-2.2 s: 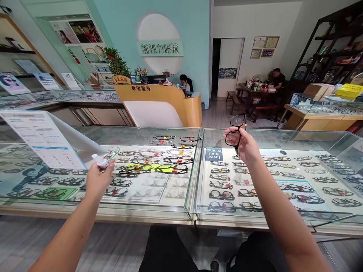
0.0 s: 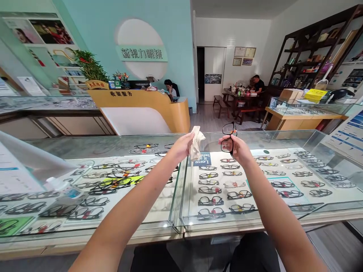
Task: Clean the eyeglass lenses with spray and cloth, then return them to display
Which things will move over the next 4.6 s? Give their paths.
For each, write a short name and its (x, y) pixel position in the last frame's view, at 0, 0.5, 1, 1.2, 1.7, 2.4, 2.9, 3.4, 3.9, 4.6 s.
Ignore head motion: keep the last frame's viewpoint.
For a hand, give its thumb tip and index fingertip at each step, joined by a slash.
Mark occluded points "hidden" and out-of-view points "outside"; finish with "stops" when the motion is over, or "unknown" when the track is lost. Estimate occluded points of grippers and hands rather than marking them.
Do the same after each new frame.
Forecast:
black-framed eyeglasses: (229, 138) (208, 152) (206, 154) (206, 156) (205, 157) (203, 158) (204, 157) (207, 153) (212, 145) (213, 144)
beige cleaning cloth: (196, 143) (192, 152) (192, 154) (192, 155) (192, 157) (192, 154) (191, 156) (194, 160) (197, 165) (197, 166)
left hand: (197, 132)/(198, 136) (195, 142)/(199, 146) (199, 144)/(206, 146) (198, 142)/(206, 148) (203, 150)/(202, 153) (201, 142)/(201, 150) (203, 150)/(201, 150) unknown
right hand: (231, 135)/(224, 139) (210, 149)/(204, 157) (208, 152)/(202, 160) (207, 154)/(201, 162) (206, 154)/(201, 163) (203, 156)/(199, 166) (204, 156)/(200, 166) (209, 151)/(204, 160) (214, 144)/(208, 147) (214, 143)/(207, 144)

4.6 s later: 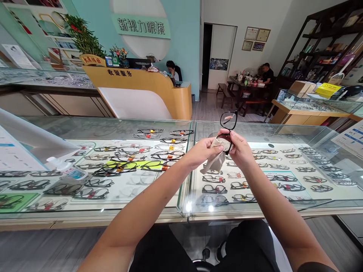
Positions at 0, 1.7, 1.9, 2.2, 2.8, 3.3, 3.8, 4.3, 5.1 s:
black-framed eyeglasses: (227, 132) (216, 126) (221, 125) (229, 124) (227, 127) (226, 134) (235, 99) (203, 66) (209, 79)
beige cleaning cloth: (217, 155) (209, 149) (212, 151) (204, 143) (207, 134) (217, 141) stops
left hand: (229, 147)/(224, 149) (211, 128)/(215, 132) (211, 127)/(216, 136) (203, 120)/(206, 131) (202, 124)/(197, 121) (221, 145)/(216, 113) (225, 116)/(212, 72) (194, 89)/(153, 44) (198, 96)/(176, 66)
right hand: (230, 131)/(220, 132) (215, 130)/(208, 141) (224, 128)/(212, 126) (233, 124)/(223, 124) (231, 126)/(224, 131) (228, 131)/(224, 142) (236, 90)/(235, 116) (223, 99)/(247, 52) (226, 98)/(239, 72)

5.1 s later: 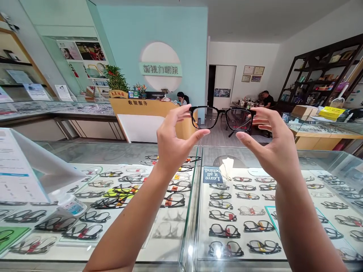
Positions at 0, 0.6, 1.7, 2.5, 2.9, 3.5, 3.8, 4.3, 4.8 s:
black-framed eyeglasses: (222, 118) (221, 119) (221, 120) (222, 120) (224, 120) (223, 120) (223, 119) (217, 120) (215, 122)
left hand: (211, 133)/(191, 108) (211, 133)/(192, 107) (215, 139)/(190, 109) (216, 139)/(194, 109) (215, 137)/(194, 109) (215, 136)/(194, 109) (212, 136)/(194, 109) (206, 136)/(193, 110) (204, 137)/(193, 111)
right hand: (238, 134)/(249, 110) (237, 135)/(249, 111) (237, 135)/(243, 111) (237, 134)/(246, 111) (239, 134)/(248, 110) (240, 134)/(250, 111) (239, 134)/(250, 111) (234, 136)/(247, 114) (232, 138)/(245, 116)

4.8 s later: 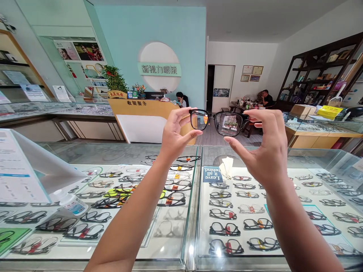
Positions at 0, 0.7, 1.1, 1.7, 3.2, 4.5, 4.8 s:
black-framed eyeglasses: (214, 121) (217, 119) (219, 119) (221, 119) (222, 122) (230, 136) (229, 135)
left hand: (204, 136)/(193, 110) (205, 136)/(190, 109) (208, 134)/(190, 107) (212, 138)/(191, 107) (213, 138)/(195, 109) (224, 149)/(214, 119) (223, 149)/(212, 118)
right hand: (230, 137)/(243, 115) (233, 134)/(243, 113) (234, 134)/(243, 112) (234, 134)/(244, 111) (259, 117)/(242, 112) (233, 137)/(230, 141) (232, 136)/(228, 140)

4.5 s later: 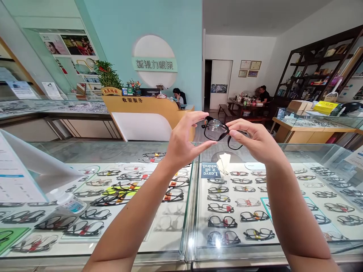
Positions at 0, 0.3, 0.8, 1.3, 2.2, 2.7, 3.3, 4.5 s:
black-framed eyeglasses: (226, 132) (225, 132) (229, 138) (172, 160) (141, 167) (150, 167) (144, 170) (144, 170)
clear-framed eyeglasses with red tag: hidden hidden hidden (140, 169) hidden hidden (153, 160) (191, 148)
left hand: (220, 145)/(209, 116) (218, 145)/(207, 115) (218, 148)/(207, 121) (189, 161)/(193, 163) (150, 161)/(149, 160) (145, 167)/(147, 165) (147, 162)/(150, 160) (190, 150)/(188, 153)
right hand: (228, 133)/(225, 137) (227, 132)/(223, 137) (229, 133)/(226, 138) (190, 158)/(186, 158) (212, 170)/(211, 169) (213, 168)/(212, 168) (211, 169)/(210, 170) (215, 165)/(213, 167)

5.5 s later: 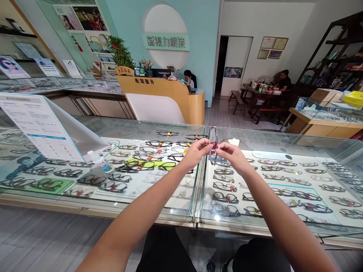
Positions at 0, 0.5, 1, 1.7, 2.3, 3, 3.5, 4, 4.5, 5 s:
small clear spray bottle: (102, 165) (102, 165) (102, 165) (102, 165) (102, 165) (92, 163) (97, 161) (97, 156) (195, 112) (208, 109)
clear-framed eyeglasses with red tag: (214, 145) (214, 142) (213, 142) (205, 134) (214, 144) (224, 139) (223, 140) (227, 138) (243, 109) (238, 107)
left hand: (215, 146)/(212, 147) (210, 142)/(208, 144) (212, 145)/(209, 147) (203, 136)/(201, 138) (217, 147)/(214, 149) (104, 153)/(93, 150) (112, 158)/(93, 155) (114, 152)/(108, 151) (199, 94)/(199, 118) (203, 77)/(210, 119)
right hand: (215, 150)/(218, 153) (226, 142)/(228, 145) (226, 146)/(225, 144) (226, 144)/(227, 148) (213, 153)/(211, 148) (219, 149)/(216, 145) (220, 148)/(217, 144) (222, 146)/(219, 143) (241, 118)/(232, 118) (239, 113)/(229, 116)

